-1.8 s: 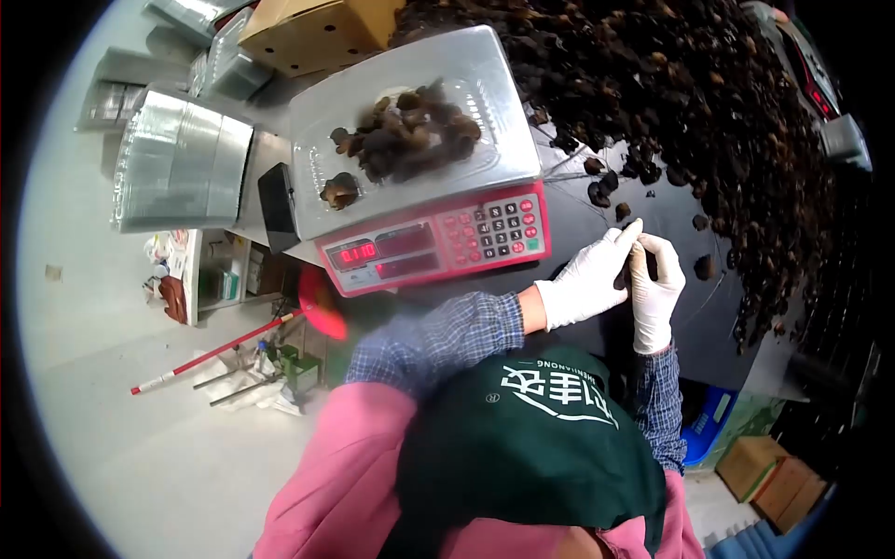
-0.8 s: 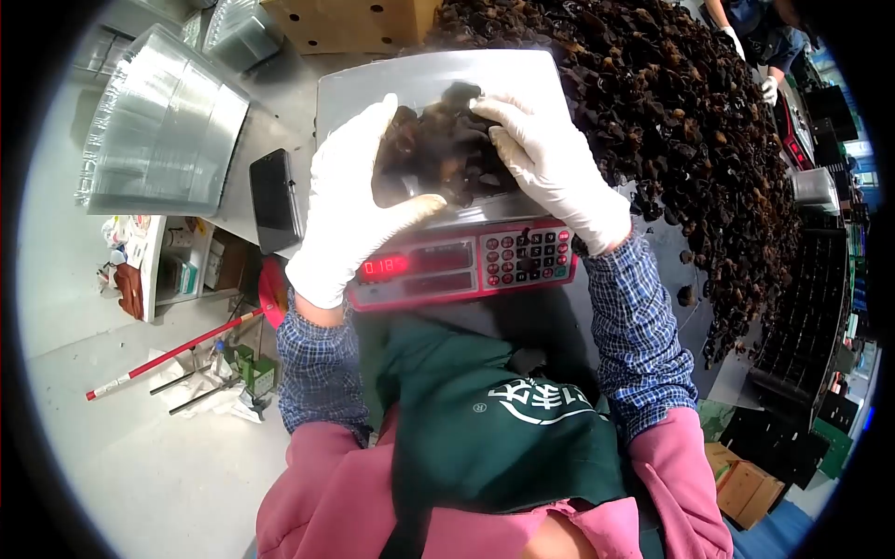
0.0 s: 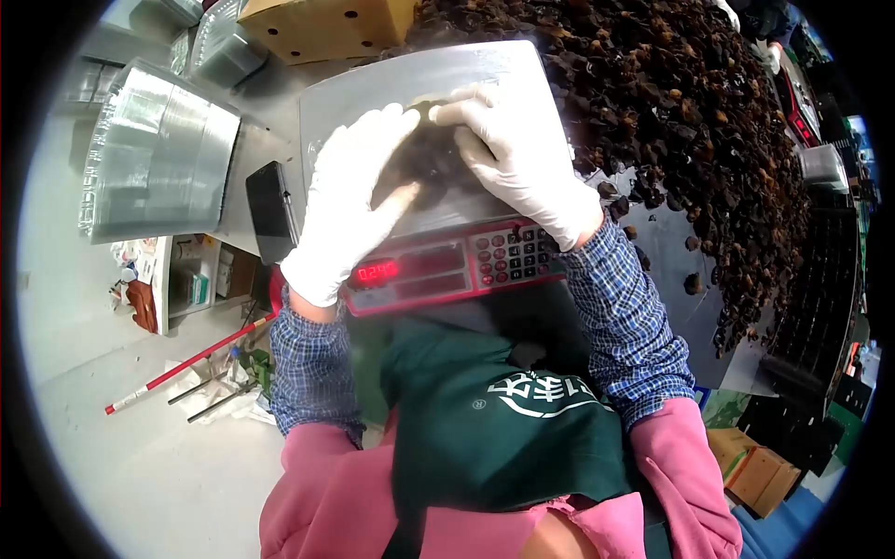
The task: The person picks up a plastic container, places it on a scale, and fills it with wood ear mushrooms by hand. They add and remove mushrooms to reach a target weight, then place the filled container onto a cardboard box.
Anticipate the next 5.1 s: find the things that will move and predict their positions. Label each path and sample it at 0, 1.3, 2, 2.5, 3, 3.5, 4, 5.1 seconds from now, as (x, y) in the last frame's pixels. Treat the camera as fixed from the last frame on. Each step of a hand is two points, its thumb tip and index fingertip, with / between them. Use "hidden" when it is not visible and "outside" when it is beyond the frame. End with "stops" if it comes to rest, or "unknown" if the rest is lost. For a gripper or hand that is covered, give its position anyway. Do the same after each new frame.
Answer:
clear plastic container: (427, 157) (427, 157) (427, 157) (427, 157) (427, 157) (427, 157) (427, 157) outside
handful of wood ear mushrooms: (431, 157) (420, 150) (420, 150) (420, 150) (420, 150) (420, 150) (420, 150) outside
left hand: (411, 189)/(414, 120) (444, 191)/(412, 98) (318, 229)/(278, 181) (301, 243)/(251, 203) (316, 203)/(268, 161) (307, 215)/(265, 177) (318, 211)/(275, 170) (253, 38)/(256, 33)
right hand: (458, 139)/(447, 113) (705, 272)/(708, 252) (636, 237)/(645, 216) (615, 218)/(620, 202) (492, 168)/(507, 120) (606, 196)/(608, 147) (641, 236)/(648, 206) outside

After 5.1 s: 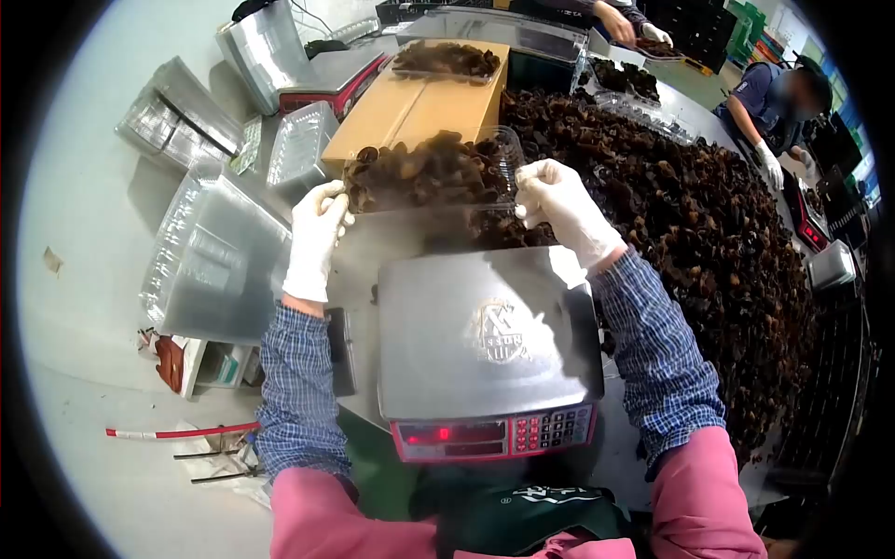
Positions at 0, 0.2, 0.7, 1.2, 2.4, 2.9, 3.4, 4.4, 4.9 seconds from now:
clear plastic container: (431, 172) (416, 134) (432, 82) stops
handful of wood ear mushrooms: (427, 172) (416, 131) (431, 87) hidden hidden hidden hidden hidden hidden
left hand: (344, 196)/(345, 186) (331, 180)/(329, 170) (169, 277)/(171, 276) (146, 251)/(135, 245) (480, 400)/(489, 395) (474, 401)/(485, 394) (475, 398)/(484, 392) (482, 430)/(493, 413) (537, 485)/(553, 479)
right hand: (517, 175)/(519, 179) (490, 137)/(491, 146) (511, 138)/(508, 138) (756, 427)/(749, 410) (591, 401)/(600, 380) (635, 389)/(643, 364) (602, 388)/(610, 371) (675, 501)/(682, 496) (544, 497)/(548, 477)

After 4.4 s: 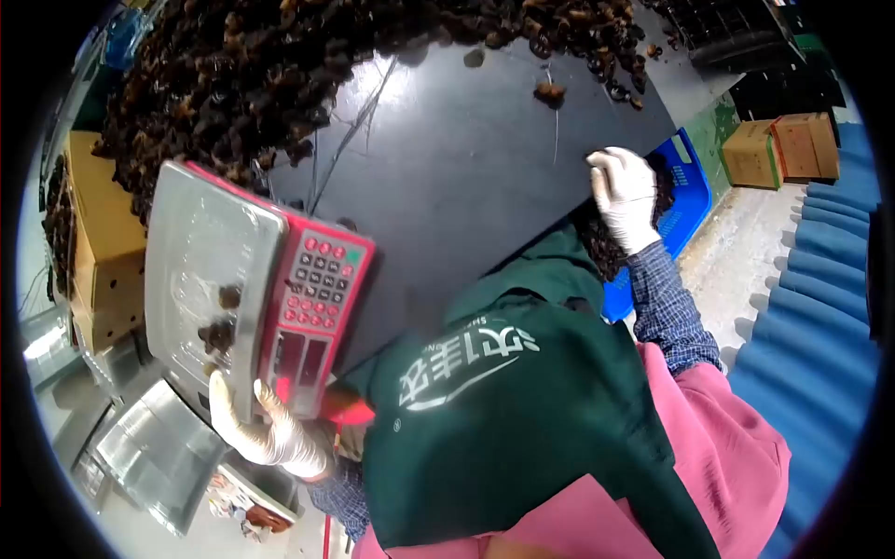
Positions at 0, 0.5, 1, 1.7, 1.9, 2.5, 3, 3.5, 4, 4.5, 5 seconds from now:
left hand: (248, 382)/(213, 379) (361, 353)/(358, 336) (459, 232)/(464, 213) (495, 281)/(507, 260) (475, 257)/(486, 236) (469, 220)/(427, 161) (467, 214)/(417, 154) (464, 211)/(408, 159) (456, 210)/(397, 161) (451, 213)/(374, 171) (447, 213)/(365, 176)
right hand: (594, 171)/(594, 160) (404, 339)/(375, 324) (633, 167)/(641, 136) (342, 228)/(316, 212) (390, 135)/(386, 128) (562, 4)/outside (431, 139)/(408, 106) (589, 47)/(602, 21) (434, 136)/(414, 97) (469, 126)/(446, 87) (454, 131)/(435, 122)

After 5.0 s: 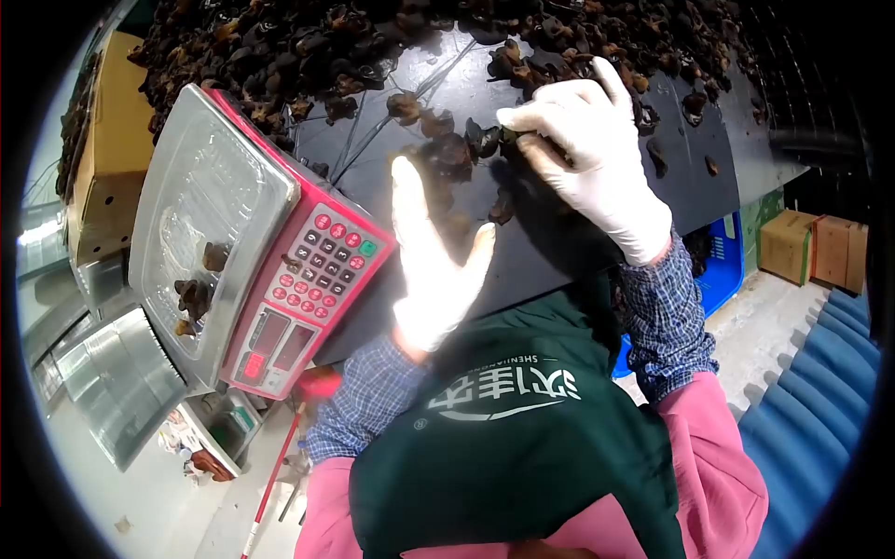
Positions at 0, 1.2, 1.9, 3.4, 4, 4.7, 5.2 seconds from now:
left hand: (491, 230)/(409, 160) (496, 250)/(502, 211) (495, 250)/(445, 182) (501, 219)/(494, 171) (514, 225)/(460, 136) (516, 224)/(447, 134) (515, 225)/(445, 131)
right hand: (528, 139)/(511, 122) (502, 151)/(477, 105) (698, 234)/(702, 211) (619, 214)/(621, 196) (615, 145)/(610, 109) (548, 73)/(565, 33) (614, 109)/(628, 65)

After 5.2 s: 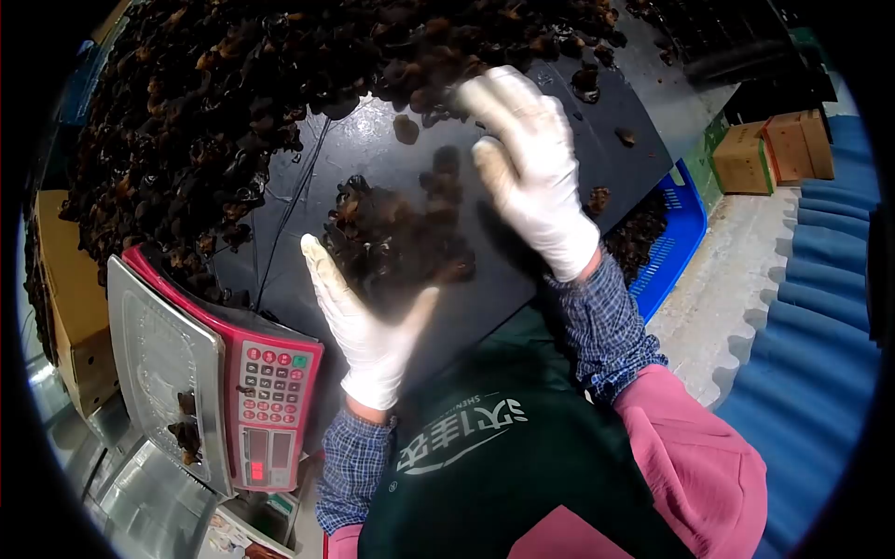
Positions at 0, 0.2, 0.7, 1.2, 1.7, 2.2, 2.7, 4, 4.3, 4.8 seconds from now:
handful of wood ear mushrooms: (396, 245) (396, 245) (396, 245) (396, 245) (387, 270) (425, 277) (379, 202) (160, 401) (168, 370) (168, 370)
left hand: (424, 290)/(314, 244) (428, 289)/(317, 242) (430, 289)/(318, 243) (428, 291)/(321, 240) (434, 287)/(313, 248) (430, 293)/(352, 230) (385, 238)/(337, 180) (185, 426)/(123, 404) (176, 445)/(112, 423) (165, 382)/(141, 361)
right hand: (472, 146)/(472, 87) (504, 175)/(519, 127) (500, 133)/(496, 105) (650, 211)/(656, 194) (336, 229)/(309, 173) (453, 294)/(374, 237) (393, 210)/(337, 180) (128, 409)/(117, 396) (71, 230)/(79, 240) (366, 88)/(344, 82)

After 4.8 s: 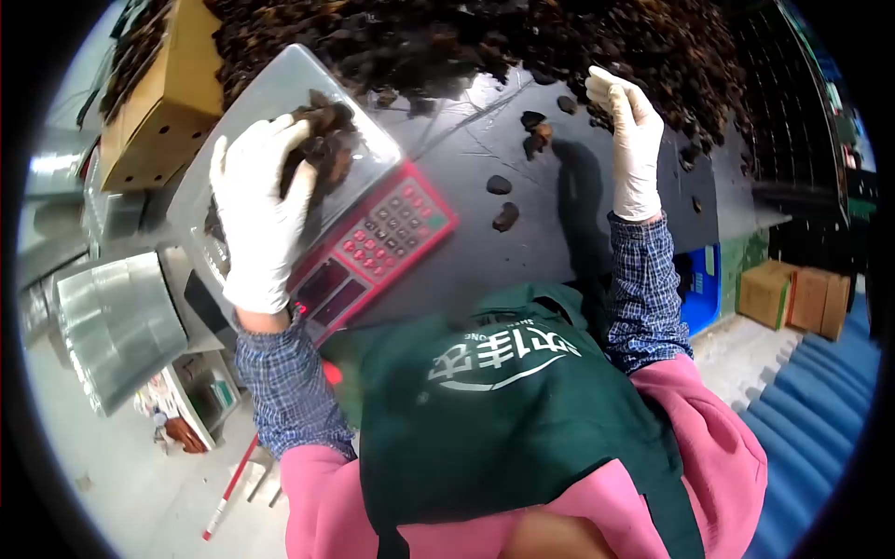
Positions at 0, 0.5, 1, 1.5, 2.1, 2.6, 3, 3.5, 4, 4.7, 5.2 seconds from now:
clear plastic container: (301, 168) (301, 168) (301, 168) (301, 168) (301, 168) (301, 168) (301, 168) (287, 178) (223, 169) (135, 112) (136, 109)
handful of wood ear mushrooms: (319, 147) (319, 147) (319, 147) (319, 147) (319, 147) (319, 147) (319, 147) (279, 176) (209, 176) (127, 114) (127, 115)
left hand: (308, 161)/(302, 128) (248, 178)/(231, 140) (183, 273)/(155, 258) (205, 288)/(175, 274) (186, 263)/(171, 251) (511, 290)/(509, 250) (520, 276)/(521, 240) (215, 286)/(199, 270) (169, 266)/(167, 254) (119, 160)/(83, 194) (147, 131)/(90, 164)
right hand: (611, 85)/(594, 72) (495, 214)/(483, 163) (470, 125)/(455, 114) (215, 237)/(188, 198) (365, 119)/(350, 92) (654, 213)/(643, 202) (671, 227)/(675, 194) (386, 124)/(388, 115) (252, 121)/(274, 121) (154, 77)/(164, 81) (128, 92)/(129, 82)

